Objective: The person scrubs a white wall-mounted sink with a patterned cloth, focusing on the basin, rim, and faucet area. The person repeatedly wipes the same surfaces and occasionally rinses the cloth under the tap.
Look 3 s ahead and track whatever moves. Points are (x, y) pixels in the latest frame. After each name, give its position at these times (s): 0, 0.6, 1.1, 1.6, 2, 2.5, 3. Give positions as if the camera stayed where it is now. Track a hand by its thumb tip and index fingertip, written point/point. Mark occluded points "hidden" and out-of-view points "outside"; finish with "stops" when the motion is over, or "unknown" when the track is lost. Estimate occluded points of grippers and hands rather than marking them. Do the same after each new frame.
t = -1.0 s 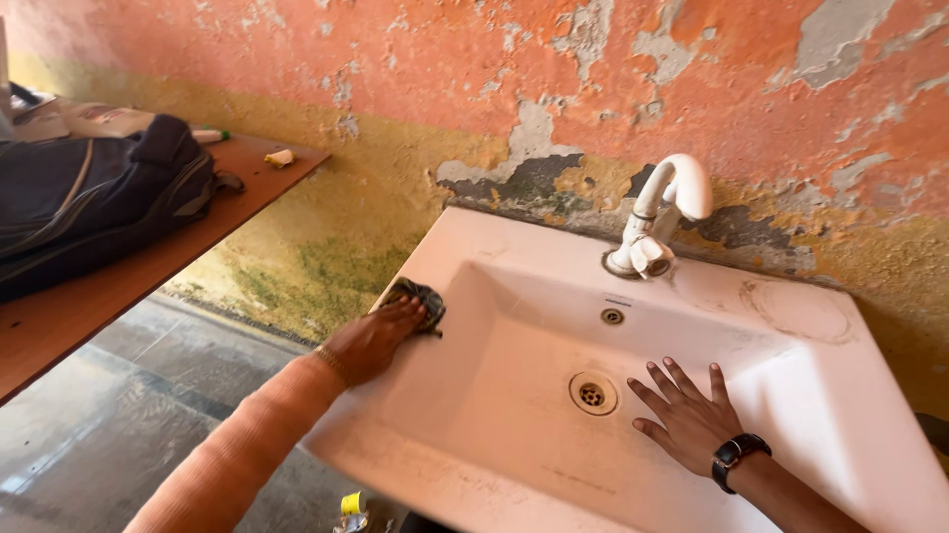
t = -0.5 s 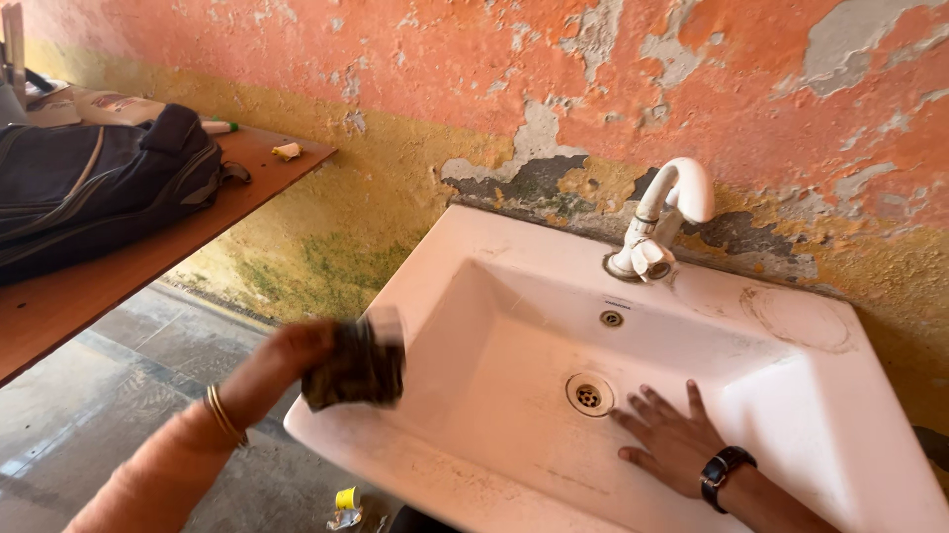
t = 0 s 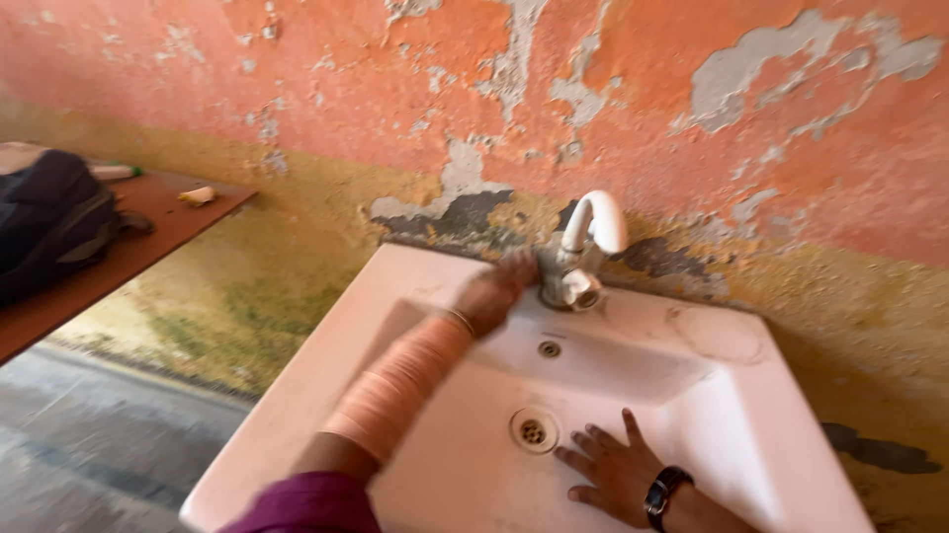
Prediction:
dark patterned cloth: (543, 268) (483, 280) (401, 304) (330, 408) (315, 444) (473, 246) (530, 306)
left hand: (502, 289)/(533, 264) (450, 289)/(473, 274) (369, 322)/(388, 299) (284, 444)/(315, 401) (270, 452)/(286, 438) (450, 264)/(451, 245) (526, 328)/(527, 319)

